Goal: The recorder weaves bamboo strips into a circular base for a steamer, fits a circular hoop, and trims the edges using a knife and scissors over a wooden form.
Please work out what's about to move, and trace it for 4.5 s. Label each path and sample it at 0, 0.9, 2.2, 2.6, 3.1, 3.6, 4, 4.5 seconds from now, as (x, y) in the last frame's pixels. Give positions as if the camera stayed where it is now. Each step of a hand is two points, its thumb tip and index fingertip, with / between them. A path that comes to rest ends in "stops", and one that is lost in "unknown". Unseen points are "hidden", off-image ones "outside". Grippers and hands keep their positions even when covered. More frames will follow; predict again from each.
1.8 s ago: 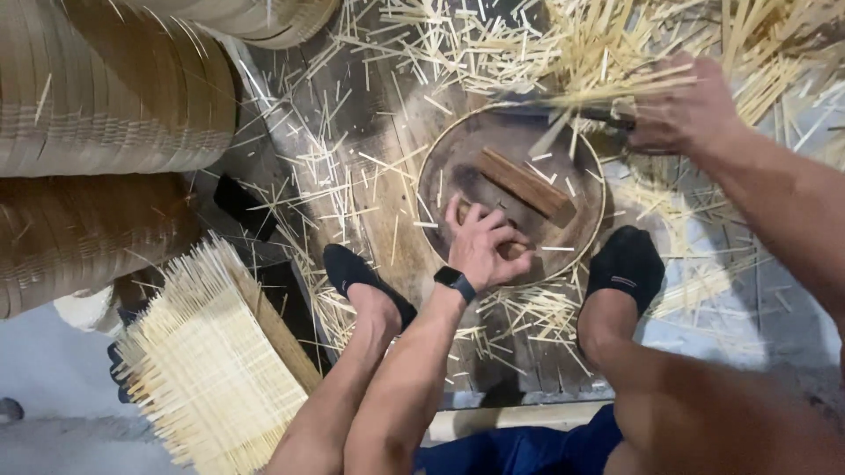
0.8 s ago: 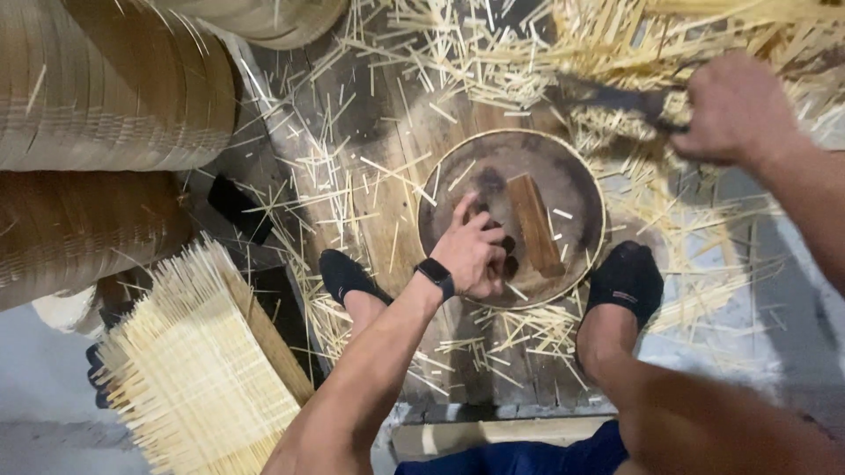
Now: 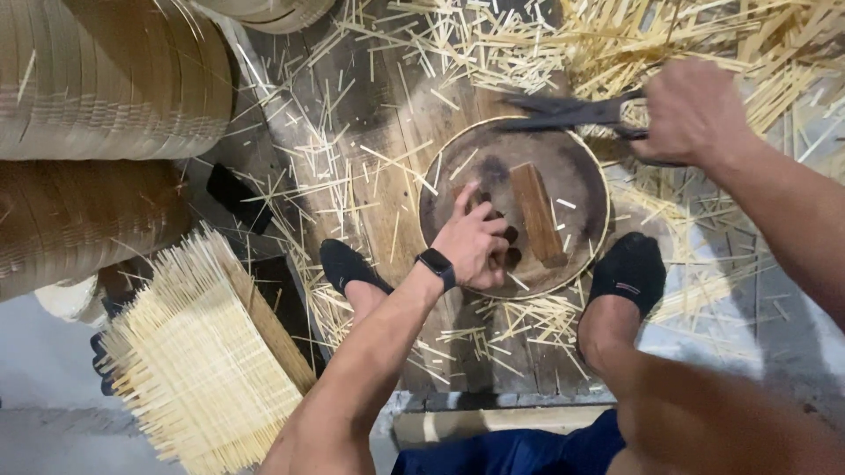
large black scissors: (601, 113) (727, 82) stops
dark round wooden form with two handles: (514, 206) (520, 230) (506, 196) (512, 188) (502, 185) (540, 151) (543, 153) (627, 228)
round rimmed woven bamboo base: (514, 206) (519, 230) (507, 194) (512, 186) (501, 182) (523, 117) (530, 118) (444, 124)
left hand: (495, 275)/(494, 260) (507, 139)/(495, 144) (430, 239)/(444, 235) (461, 252)/(474, 252) (460, 250)/(455, 241) (468, 186)/(449, 143) (463, 161)/(455, 134) (342, 132)/(349, 111)
right hand: (621, 146)/(679, 116) (588, 194)/(596, 191) (587, 221)/(594, 233) (586, 215)/(588, 228) (582, 206)/(598, 202) (514, 183)/(505, 155) (518, 184)/(503, 154) (653, 209)/(623, 200)

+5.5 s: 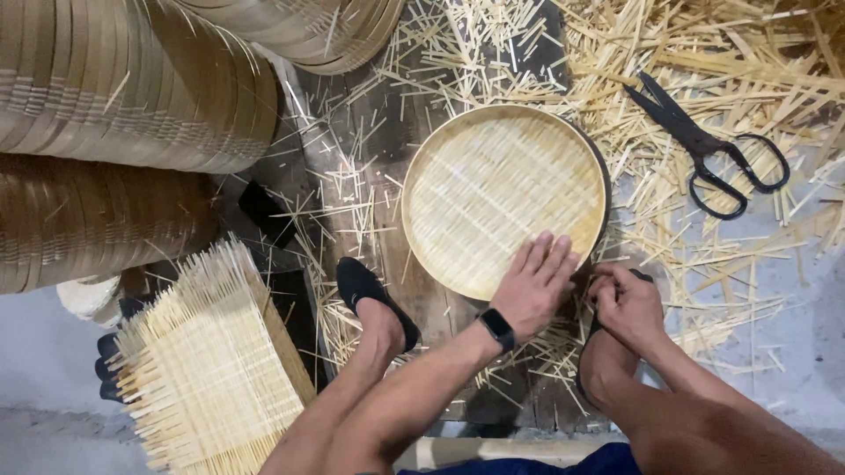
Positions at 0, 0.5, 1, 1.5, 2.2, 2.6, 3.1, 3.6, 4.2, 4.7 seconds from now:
round rimmed woven bamboo base: (503, 202) outside outside hidden hidden hidden hidden hidden hidden hidden
square woven bamboo mat: (209, 369) (209, 369) (209, 369) (209, 369) (196, 378) (131, 349) (523, 196) (531, 186) (501, 212) (521, 212)
left hand: (561, 290)/(566, 248) (348, 56)/(372, 29) outside (453, 177)/(467, 156) (285, 333)/(226, 340) (168, 353)/(168, 357) (545, 307)/(558, 268) (432, 218)/(423, 209) (418, 235)/(381, 222) (483, 207)/(473, 189)
right hand: (609, 285)/(595, 269) (614, 282)/(598, 269) (614, 281)/(599, 269) (613, 262)/(602, 254) (571, 281)/(570, 292) (597, 254)/(595, 266) (631, 196)/(629, 184) (615, 187)/(626, 173) outside outside

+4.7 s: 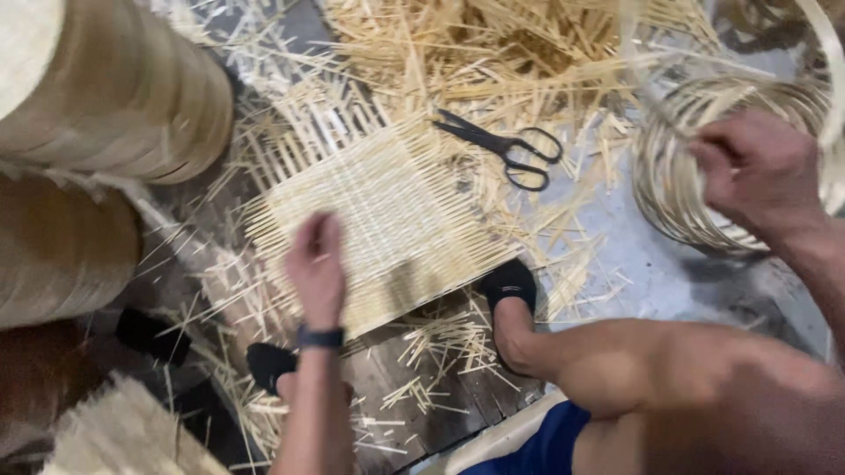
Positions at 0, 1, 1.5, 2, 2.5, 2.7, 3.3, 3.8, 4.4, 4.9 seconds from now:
thin bamboo hoop: (733, 53) (354, 163) (347, 173) (324, 188) (374, 201) (376, 209) (386, 211) stops
left hand: (334, 223)/(322, 213) (238, 231)/(267, 257) (250, 235)/(226, 225) (220, 254)/(237, 263) (296, 245)/(288, 242) (310, 253)/(301, 250) (316, 251)/(311, 254) (322, 254)/(317, 253) (323, 260)/(316, 258) (323, 245)/(309, 238)
right hand: (695, 152)/(702, 149) (430, 21)/(435, 67) (427, 57)/(423, 103) (425, 118)/(410, 102) (446, 159)/(443, 144) (446, 171)/(443, 155) (452, 173)/(456, 166) (455, 175)/(459, 167) (463, 178)/(467, 168) (437, 221)/(451, 229)

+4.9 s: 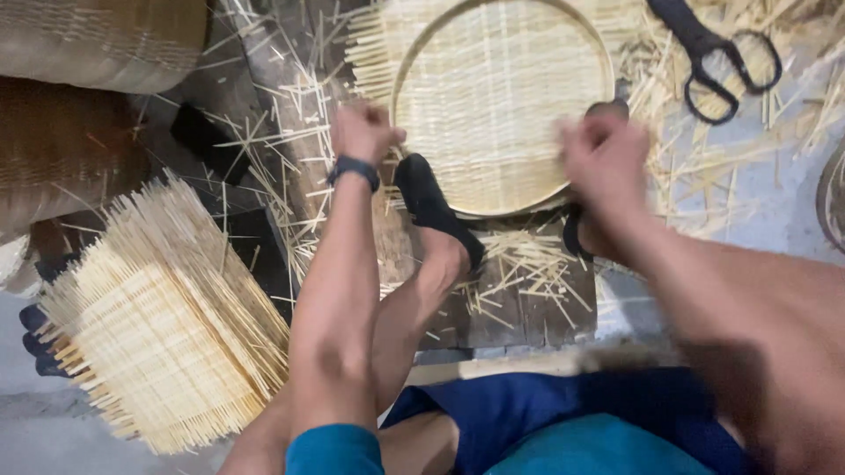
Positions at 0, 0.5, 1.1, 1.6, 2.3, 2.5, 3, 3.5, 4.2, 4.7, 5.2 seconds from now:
dark round wooden form with two handles: hidden hidden hidden hidden hidden hidden hidden hidden hidden (457, 88) (470, 144)
square woven bamboo mat: (502, 106) (506, 107) (490, 107) (474, 102) (484, 108) (482, 119) (472, 127) (476, 139) (464, 111) (459, 54) (469, 150)
thin bamboo hoop: (503, 104) (509, 110) (500, 116) (479, 118) (483, 119) (480, 128) (474, 136) (477, 139) (464, 111) (457, 64) (470, 144)
left hand: (399, 121)/(385, 108) (464, 11)/(455, 27) (455, 17)/(450, 16) (458, 19)/(464, 14) (456, 6)/(453, 26) (453, 13)/(452, 27) (368, 84)/(362, 88) (368, 77)/(377, 99) (361, 125)/(355, 129) (305, 122)/(332, 112) (335, 119)/(327, 121)
right hand: (555, 138)/(568, 154) (507, 208)/(512, 201) (457, 228)/(455, 165) (485, 61)/(486, 31) (537, 7)/(534, 55) (529, 3)/(535, 34) (383, 63)/(417, 53) (406, 25)/(421, 15) (576, 119)/(582, 116) (640, 53)/(618, 49) (619, 108)/(618, 96)

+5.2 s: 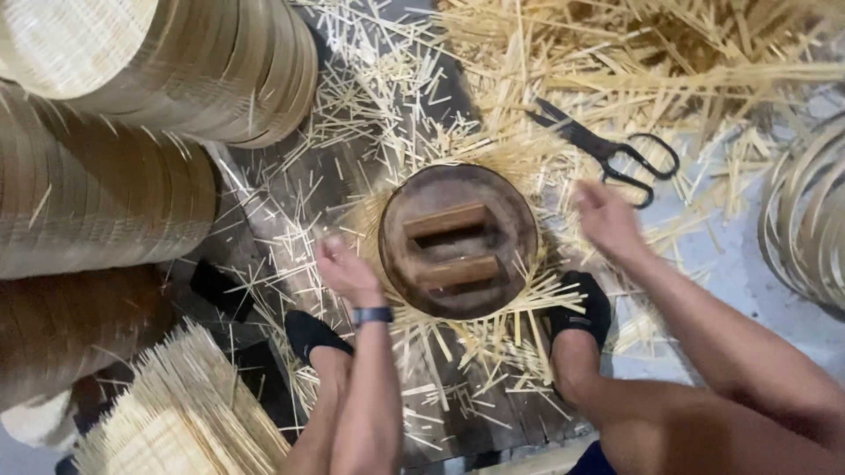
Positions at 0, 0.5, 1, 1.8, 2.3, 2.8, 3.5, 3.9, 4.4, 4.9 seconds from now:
large black scissors: (602, 150) (613, 176) (565, 178) (555, 188) (529, 170) (524, 166) (549, 166) (543, 171) (541, 168) (521, 169)
left hand: (340, 242)/(337, 241) (478, 290)/(459, 192) (462, 271)/(478, 213) (506, 238)/(445, 196) (505, 253)/(449, 197) (482, 261)/(468, 201) (465, 274)/(488, 225) (462, 281)/(488, 235) (465, 290)/(487, 250) (493, 229)/(417, 214)
right hand: (580, 195)/(582, 183) (629, 222)/(638, 196) (547, 233)/(560, 240) (569, 211)/(609, 190) (556, 197)/(585, 174) (558, 185)/(582, 174) (568, 180)/(595, 176) (562, 179)/(592, 173) (562, 181)/(589, 174) (550, 171)/(567, 160)

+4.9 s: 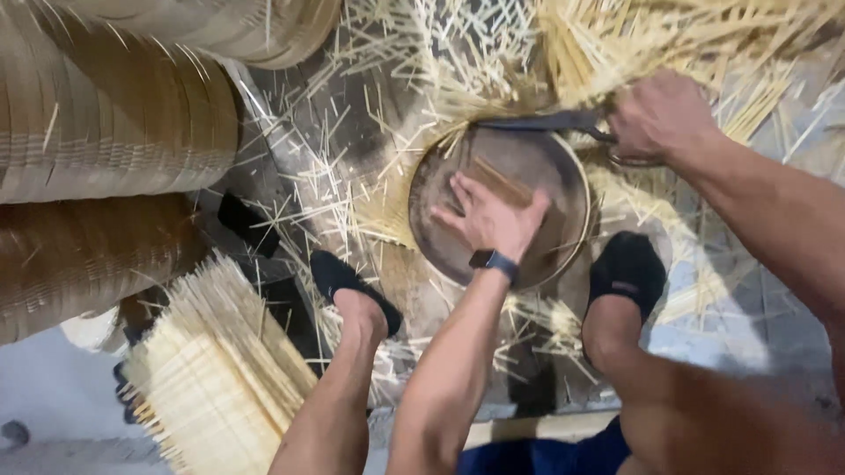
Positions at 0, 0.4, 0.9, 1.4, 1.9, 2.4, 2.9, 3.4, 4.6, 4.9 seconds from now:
large black scissors: (584, 121) (575, 123) (601, 88) (614, 131) (609, 119) (594, 121) (597, 108) (723, 87) (679, 72) (679, 72)
dark round wooden form with two handles: (499, 205) (501, 205) (501, 200) (495, 201) (491, 199) (489, 197) (494, 197) (509, 203) (515, 198) (515, 194)
square woven bamboo mat: (499, 205) (501, 205) (501, 200) (495, 201) (491, 199) (489, 197) (494, 197) (509, 203) (515, 198) (515, 194)
thin bamboo hoop: (499, 205) (501, 205) (501, 200) (495, 201) (491, 199) (489, 197) (494, 197) (509, 203) (515, 198) (515, 194)
left hand: (541, 194)/(454, 173) (552, 211)/(470, 167) (549, 231)/(488, 160) (524, 242)/(503, 166) (507, 237)/(512, 180) (502, 243)/(520, 194) (495, 247)/(522, 212) (451, 108)/(449, 114) (431, 188)/(423, 189) (409, 209)/(420, 206)
right hand: (620, 123)/(645, 109) (602, 127)/(642, 111) (625, 124)/(668, 92) (638, 140)/(675, 142) (643, 136)/(670, 123) (626, 146)/(653, 140) (633, 123)/(666, 118) (681, 158)/(722, 127) (594, 197)/(604, 192) (606, 198)/(602, 195)

